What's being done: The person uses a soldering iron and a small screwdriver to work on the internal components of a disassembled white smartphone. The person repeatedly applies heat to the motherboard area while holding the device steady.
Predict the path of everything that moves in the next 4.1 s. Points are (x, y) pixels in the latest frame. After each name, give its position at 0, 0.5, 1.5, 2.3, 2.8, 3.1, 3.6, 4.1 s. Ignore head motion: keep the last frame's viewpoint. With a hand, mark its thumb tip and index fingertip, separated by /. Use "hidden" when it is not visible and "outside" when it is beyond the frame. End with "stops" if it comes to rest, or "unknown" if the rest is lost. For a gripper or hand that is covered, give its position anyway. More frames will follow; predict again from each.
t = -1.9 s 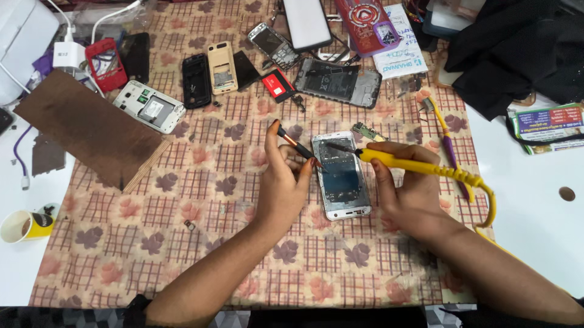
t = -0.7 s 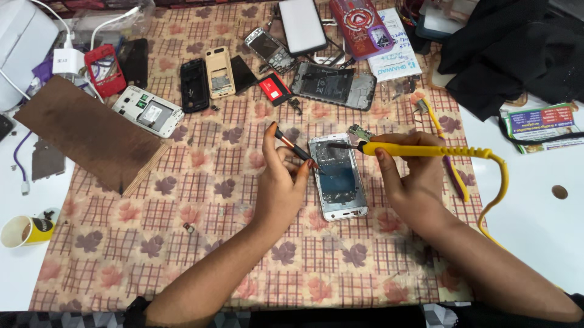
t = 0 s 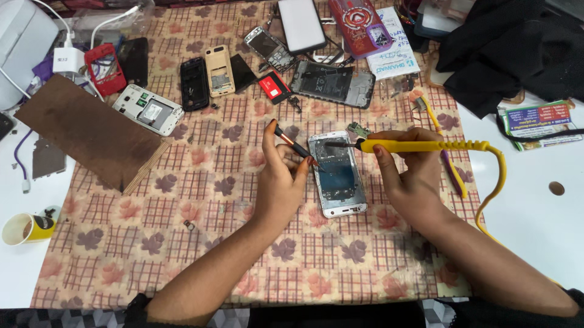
right hand: (379, 150)/(403, 137) (377, 153)/(402, 139) (377, 150)/(402, 136) (374, 152)/(395, 137) (382, 148)/(405, 136) (379, 151)/(401, 141) (373, 158)/(396, 146) (381, 146)/(405, 132)

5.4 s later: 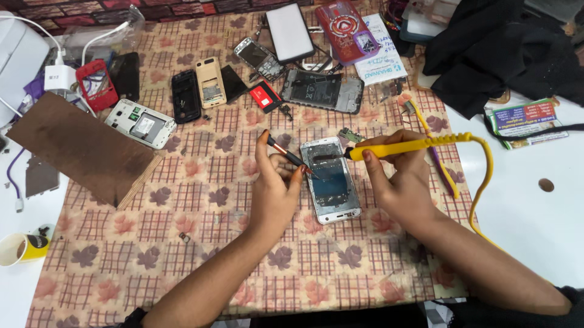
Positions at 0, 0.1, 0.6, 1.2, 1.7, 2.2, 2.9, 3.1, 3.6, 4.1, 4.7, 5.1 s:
yellow soldering iron: (393, 148) (394, 146) (394, 142) (389, 149) (385, 159) (370, 187) (391, 147) (392, 147) (386, 156) (391, 151) stops
right hand: (368, 156)/(390, 142) (368, 153)/(391, 140) (371, 148)/(391, 135) (367, 155)/(386, 143) (358, 164)/(378, 150) (346, 183)/(355, 182) (369, 154)/(388, 141) (369, 154)/(389, 141) (363, 162)/(385, 151) (367, 156)/(385, 147) stops

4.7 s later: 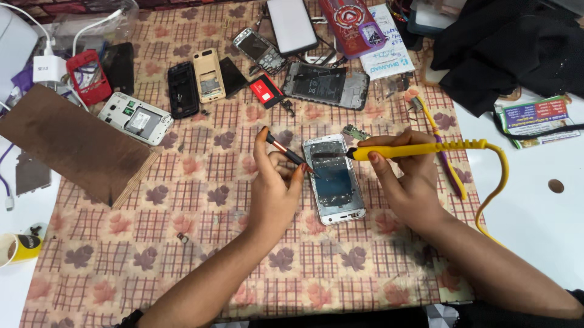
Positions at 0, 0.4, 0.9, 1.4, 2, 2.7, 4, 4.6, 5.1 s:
yellow soldering iron: (399, 150) (398, 150) (397, 153) (416, 132) (406, 141) (399, 151) (400, 146) (405, 136) (407, 135)
right hand: (375, 157)/(395, 144) (375, 156)/(394, 145) (371, 160)/(393, 146) (390, 134)/(412, 125) (383, 147)/(402, 134) (374, 159)/(397, 146) (374, 153)/(398, 139) (382, 143)/(404, 131) (384, 138)/(403, 128)

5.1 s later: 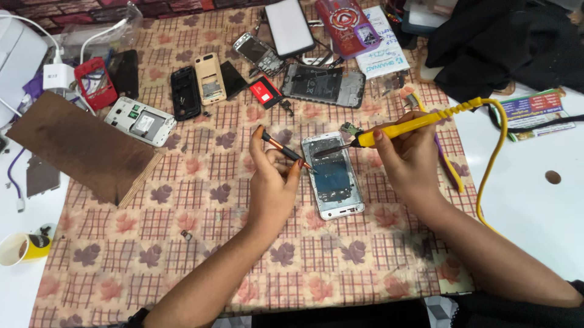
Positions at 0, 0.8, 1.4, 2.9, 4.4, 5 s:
yellow soldering iron: (401, 128) (398, 142) (386, 164) (397, 149) (397, 144) (400, 138)
right hand: (379, 133)/(398, 122) (372, 147)/(394, 136) (357, 169)/(376, 152) (371, 158)/(393, 143) (371, 150)/(393, 137) (372, 145)/(396, 131)

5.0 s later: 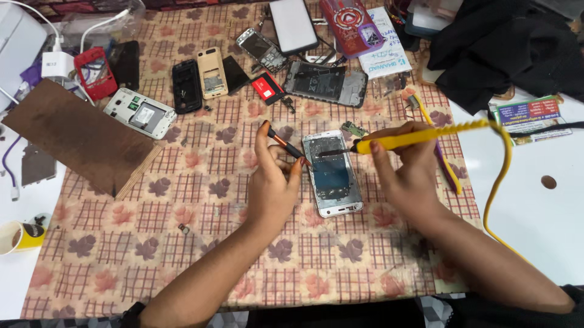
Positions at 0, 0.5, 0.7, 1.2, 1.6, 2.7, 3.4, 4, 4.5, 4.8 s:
yellow soldering iron: (403, 139) (405, 138) (393, 162) (391, 161) (387, 161) (391, 152) (394, 142) (397, 143) (391, 150) (391, 149)
right hand: (375, 146)/(399, 133) (378, 143)/(402, 132) (363, 163)/(379, 149) (362, 166)/(372, 153) (357, 165)/(362, 156) (364, 160)/(383, 146) (368, 150)/(389, 139) (368, 149)/(388, 136) (363, 152)/(379, 143) (363, 153)/(383, 144)

